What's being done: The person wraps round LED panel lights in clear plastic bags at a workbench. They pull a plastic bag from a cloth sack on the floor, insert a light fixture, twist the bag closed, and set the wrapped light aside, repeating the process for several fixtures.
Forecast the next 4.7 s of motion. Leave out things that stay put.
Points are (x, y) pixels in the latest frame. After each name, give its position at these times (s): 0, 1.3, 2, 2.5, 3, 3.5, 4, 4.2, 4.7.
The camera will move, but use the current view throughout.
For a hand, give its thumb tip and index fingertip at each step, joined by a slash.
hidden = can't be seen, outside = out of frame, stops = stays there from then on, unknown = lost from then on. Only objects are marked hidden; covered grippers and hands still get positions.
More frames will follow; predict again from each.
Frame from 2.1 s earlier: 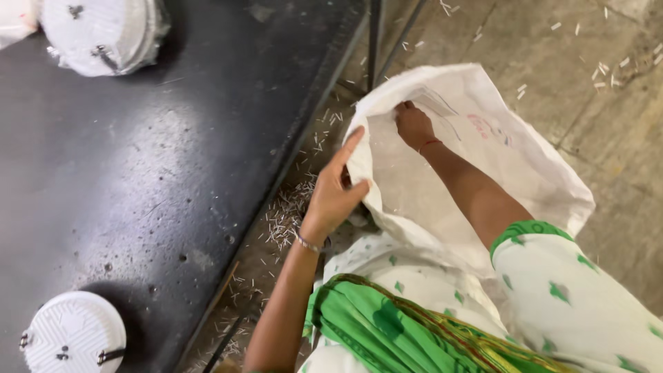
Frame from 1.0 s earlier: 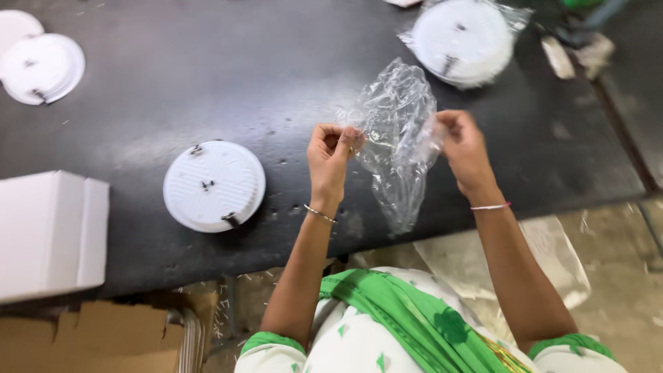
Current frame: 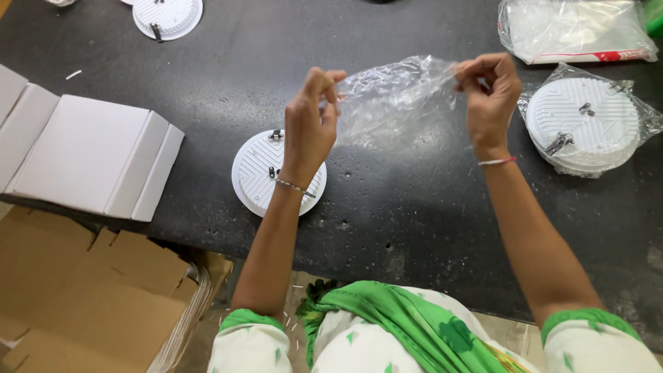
clear plastic bag: (396, 95) (413, 150) (396, 140) (401, 141) (396, 140) (373, 135) (390, 142) (379, 144) (413, 140)
round white LED panel light: (278, 172) (278, 172) (278, 172) (278, 172) (276, 163) (483, 173) (462, 195) (439, 204) (457, 186)
left hand: (331, 98)/(331, 89) (359, 123)/(355, 125) (412, 156)/(394, 124) (432, 159)/(417, 136) (436, 202)/(426, 161) (409, 175)/(404, 157) (425, 191)/(425, 168) (425, 188)/(421, 166) (448, 198)/(447, 177)
right hand: (462, 64)/(470, 65) (400, 182)/(410, 140) (454, 202)/(456, 190) (302, 234)/(288, 198) (281, 200)/(269, 176) (566, 175)/(545, 175) (513, 216)/(506, 213) (490, 216)/(481, 215) (506, 214)/(498, 210)

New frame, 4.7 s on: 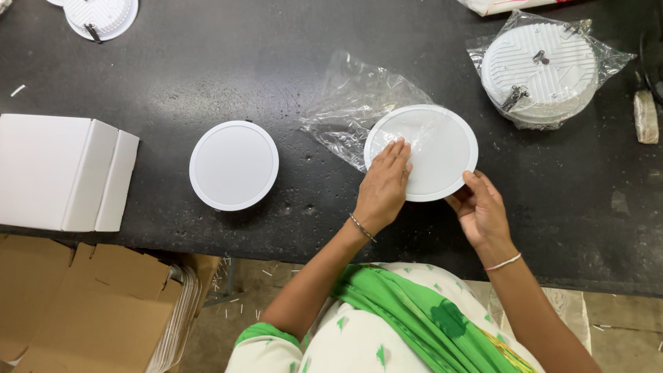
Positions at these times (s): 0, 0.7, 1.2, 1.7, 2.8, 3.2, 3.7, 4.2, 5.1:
clear plastic bag: (368, 112) (399, 148) (392, 160) (399, 168) (399, 209) (394, 217) (388, 221) (394, 227) (405, 230)
round white LED panel light: (421, 152) (395, 140) (384, 146) (393, 173) (394, 226) (391, 228) (392, 232) (396, 236) (400, 235)
left hand: (410, 166)/(407, 145) (455, 198)/(463, 171) (440, 142)/(430, 134) (367, 119)/(357, 129) (386, 172)/(377, 137) (387, 169)/(389, 160) (379, 171)/(384, 162) (413, 210)/(405, 201) (385, 203)/(397, 179)
right hand: (470, 175)/(462, 171) (448, 168)/(437, 163) (430, 182)/(422, 170) (452, 169)/(439, 166) (417, 178)/(399, 177) (409, 189)/(396, 181) (396, 192)/(397, 189) (400, 184)/(396, 189) (405, 199)/(395, 182)

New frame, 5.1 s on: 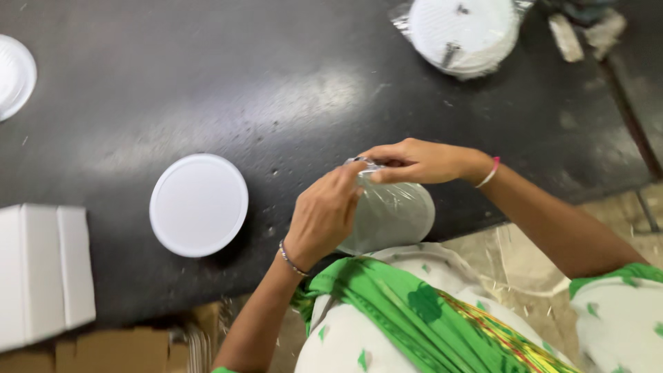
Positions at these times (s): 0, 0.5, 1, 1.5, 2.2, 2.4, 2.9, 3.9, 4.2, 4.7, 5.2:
white cloth sack: (530, 261) (530, 261) (530, 261) (493, 264) (554, 325) (593, 359) (517, 237) stops
clear plastic bag: (385, 207) (477, 157) (551, 109) stops
clear plastic bag: hidden hidden hidden hidden hidden hidden hidden (470, 143) (393, 115) (354, 128) (355, 119)
round white LED panel light: (382, 213) (488, 152) (556, 105) stops
left hand: (358, 189)/(361, 162) (342, 172)/(332, 143) (414, 222)/(418, 203) (467, 250)/(463, 223) (508, 308)/(538, 278) (539, 315)/(574, 283) (516, 253)/(523, 218) (378, 152)/(349, 117) (336, 136)/(346, 134) (284, 111)/(283, 120) (273, 122)/(277, 133)
right hand: (376, 178)/(361, 165) (541, 141)/(534, 136) (593, 217)/(599, 217) (461, 311)/(460, 310) (507, 296)/(507, 287) (515, 270)/(512, 268) (526, 235)/(534, 225) (531, 137)/(542, 128) (449, 103)/(459, 96) (412, 96)/(413, 85) (425, 91)/(423, 86)

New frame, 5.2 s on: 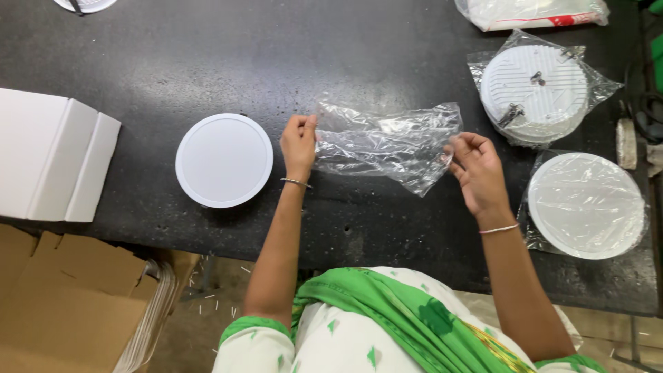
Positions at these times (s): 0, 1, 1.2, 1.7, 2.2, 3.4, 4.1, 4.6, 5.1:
clear plastic bag: (388, 143) (382, 173) (384, 180) (368, 103) (380, 132) (371, 117) (370, 118) (385, 118) (367, 119)
round white LED panel light: (224, 161) (224, 161) (224, 161) (224, 161) (224, 161) (224, 161) (209, 167) (265, 116) (451, 199)
left hand: (313, 116)/(313, 126) (328, 140)/(325, 129) (343, 149)/(343, 135) (310, 117)/(315, 103) (330, 145)/(326, 107) (367, 111)/(354, 83) (401, 164)/(381, 132) (394, 156)/(394, 131) (397, 142)/(398, 130)
right hand: (462, 145)/(463, 139) (390, 201)/(371, 180) (382, 191)/(373, 161) (367, 144)/(356, 123) (391, 155)/(367, 134) (394, 176)/(399, 171) (262, 155)/(242, 149) (305, 68)/(301, 72) (509, 182)/(498, 183)

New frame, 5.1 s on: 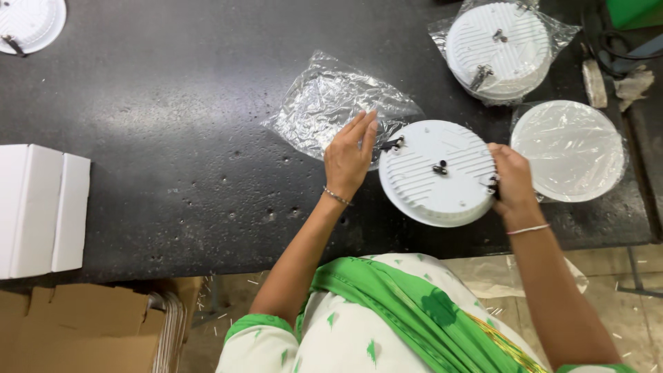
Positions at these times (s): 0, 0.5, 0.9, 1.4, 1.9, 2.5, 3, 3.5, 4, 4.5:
clear plastic bag: (340, 109) (321, 119) (329, 107) (354, 127) (365, 129) (394, 147) (399, 178) (389, 191) (388, 202) (382, 208)
round white LED panel light: (438, 172) (389, 143) (378, 132) (357, 123) (357, 120) (399, 176) (399, 201) (392, 210) (388, 215) (381, 214)
left hand: (375, 126)/(373, 114) (378, 140)/(374, 123) (382, 150)/(385, 130) (406, 172)/(414, 147) (371, 172)/(385, 134) (338, 117)/(371, 126) (382, 162)/(373, 150) (391, 138)/(383, 124) (397, 162)/(379, 151) (366, 174)/(384, 171)
right hand: (491, 144)/(480, 148) (433, 151)/(422, 144) (423, 138)/(413, 134) (403, 127)/(394, 121) (403, 122)/(397, 117) (453, 99)/(435, 100) (422, 155)/(398, 152) (395, 159)/(382, 164) (390, 155)/(383, 162) (390, 160)/(388, 164)

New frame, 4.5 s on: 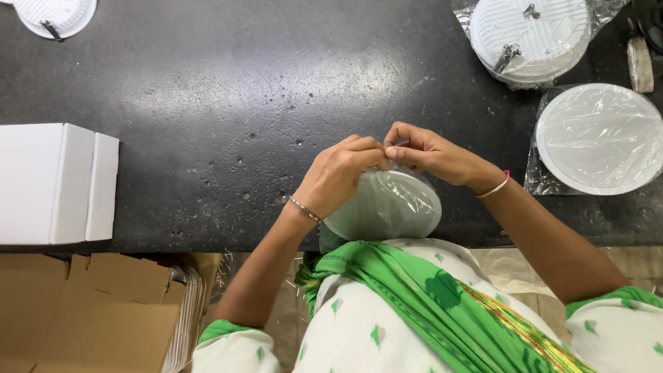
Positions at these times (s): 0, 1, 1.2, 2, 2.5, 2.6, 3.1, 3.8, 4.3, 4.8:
clear plastic bag: (385, 199) (612, 137) (584, 119) (584, 119) (584, 119) (584, 119) (584, 119) hidden hidden hidden
round white LED panel light: (383, 205) (607, 134) (583, 119) (583, 119) (583, 119) (583, 119) (583, 119) hidden hidden hidden
round white LED panel light: (55, 9) (55, 9) (55, 9) (55, 9) (55, 9) (55, 9) (55, 9) (55, 9) outside outside
left hand: (367, 167)/(383, 164) (363, 157)/(366, 147) (373, 164)/(376, 157) (361, 163)/(350, 144) (261, 173)/(261, 165) (239, 163)/(240, 155) (161, 69)/(161, 65) (192, 67)/(193, 64) (179, 68)/(179, 63) (197, 74)/(198, 71)
right hand: (391, 153)/(390, 157) (570, 177)/(577, 173) (561, 199)/(583, 171) (564, 141)/(585, 107) (356, 164)/(350, 154) (344, 165)/(339, 158) (372, 149)/(371, 143) (240, 62)/(239, 58) (130, 8)/outside outside

